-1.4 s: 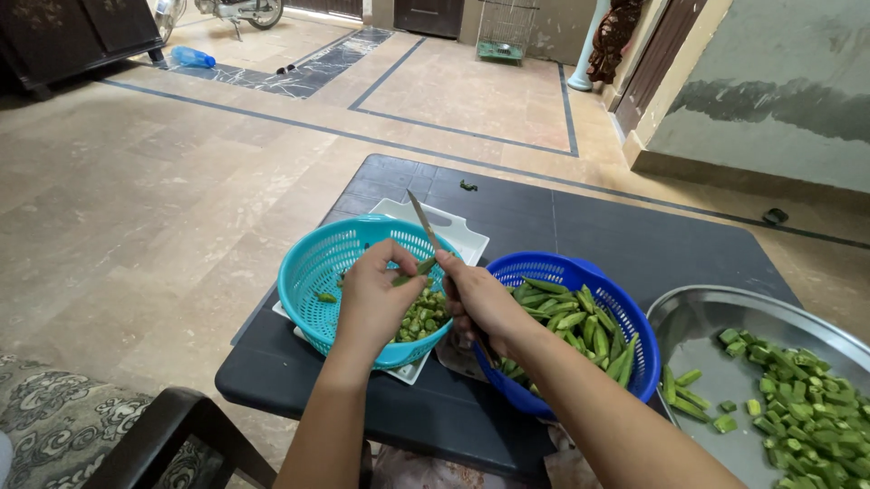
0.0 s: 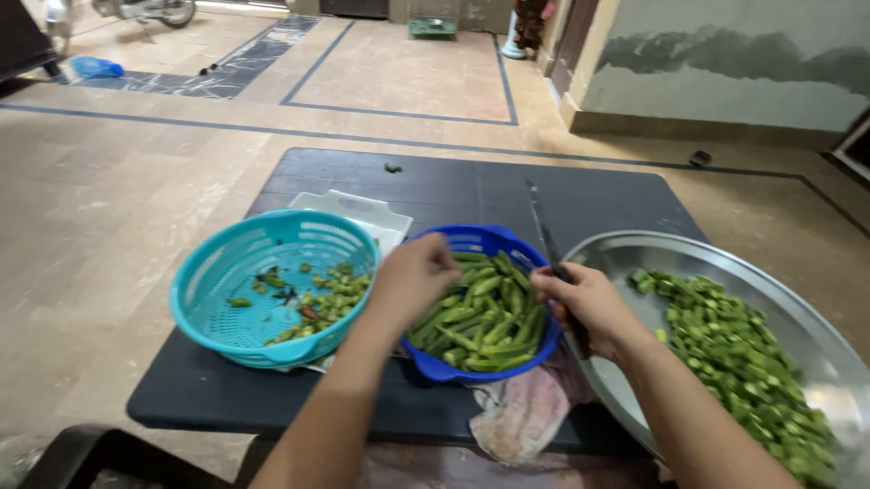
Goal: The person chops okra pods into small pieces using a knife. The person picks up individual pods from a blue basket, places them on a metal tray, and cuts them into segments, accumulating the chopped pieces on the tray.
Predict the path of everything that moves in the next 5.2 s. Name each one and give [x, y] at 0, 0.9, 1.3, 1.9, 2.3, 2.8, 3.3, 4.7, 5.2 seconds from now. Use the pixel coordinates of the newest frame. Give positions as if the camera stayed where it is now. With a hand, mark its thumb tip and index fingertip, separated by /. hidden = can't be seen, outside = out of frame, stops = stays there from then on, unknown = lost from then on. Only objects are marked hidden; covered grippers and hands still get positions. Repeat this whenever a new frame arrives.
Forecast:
kitchen knife: [549, 250] [606, 278] [513, 252] [358, 227] [332, 225] [335, 222] [344, 251] [595, 282] [555, 247]
green okra pod: hidden hidden hidden [356, 261] [320, 250] [326, 263] [306, 265] [585, 325] hidden
left hand: [459, 276]/[444, 266] [422, 294]/[423, 292] [436, 294]/[435, 275] [352, 270]/[348, 256] [304, 266]/[292, 257] [312, 273]/[303, 264] [290, 277]/[285, 264] [429, 272]/[433, 267] [423, 251]/[422, 249]
right hand: [538, 281]/[536, 282] [602, 296]/[605, 293] [527, 270]/[521, 269] [366, 241]/[388, 283] [343, 246]/[362, 281] [343, 238]/[369, 277] [353, 263]/[372, 269] [598, 303]/[600, 307] [561, 265]/[559, 266]

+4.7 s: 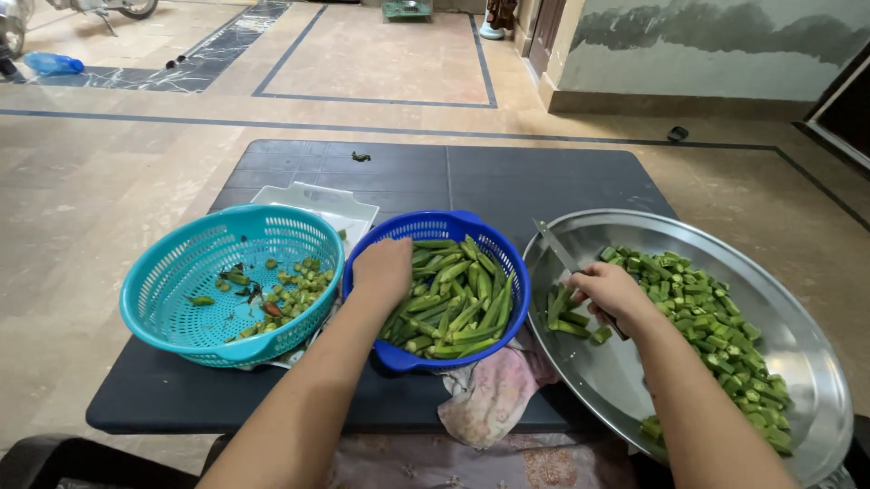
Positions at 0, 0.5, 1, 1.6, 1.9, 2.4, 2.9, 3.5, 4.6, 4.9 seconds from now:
kitchen knife: [567, 259] [523, 226] [354, 207] [302, 223] [281, 231] [287, 227] [278, 236] [331, 260] [599, 216] [567, 253]
green okra pod: hidden [410, 236] [339, 242] [284, 249] [285, 261] [287, 261] [287, 264] [245, 275] [570, 283] [548, 298]
left hand: [399, 258]/[404, 253] [390, 238]/[390, 235] [305, 255]/[312, 249] [249, 257]/[252, 251] [269, 262]/[268, 258] [282, 271]/[286, 258] [284, 282]/[279, 268] [238, 290]/[233, 284] [434, 275]/[421, 277] [397, 278]/[399, 274]
right hand: [570, 281]/[573, 284] [529, 244]/[528, 245] [364, 226]/[382, 261] [315, 241]/[337, 277] [294, 284]/[300, 276] [303, 253]/[307, 275] [298, 245]/[329, 282] [387, 265]/[360, 253] [593, 246]/[590, 261] [573, 278]/[577, 281]

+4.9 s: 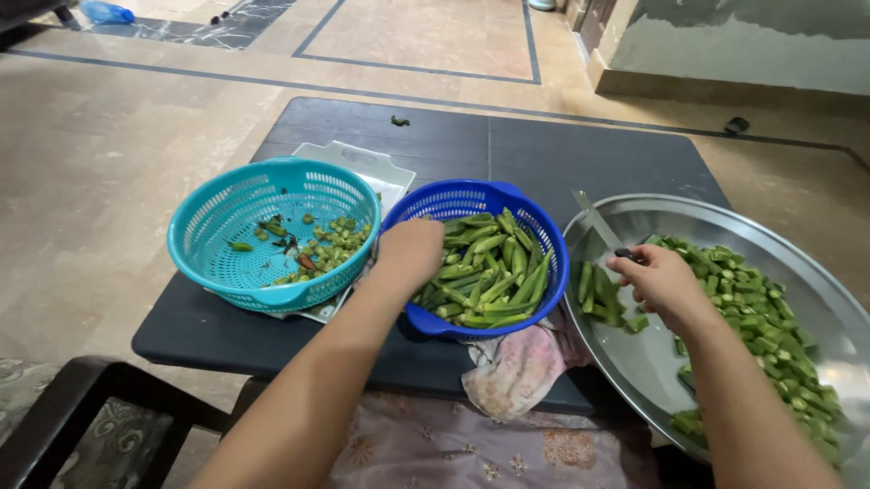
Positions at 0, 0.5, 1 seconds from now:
kitchen knife: [609, 238] [539, 223] [471, 204]
right hand: [612, 264]/[615, 268] [558, 247]/[552, 243] [456, 222]/[479, 242]

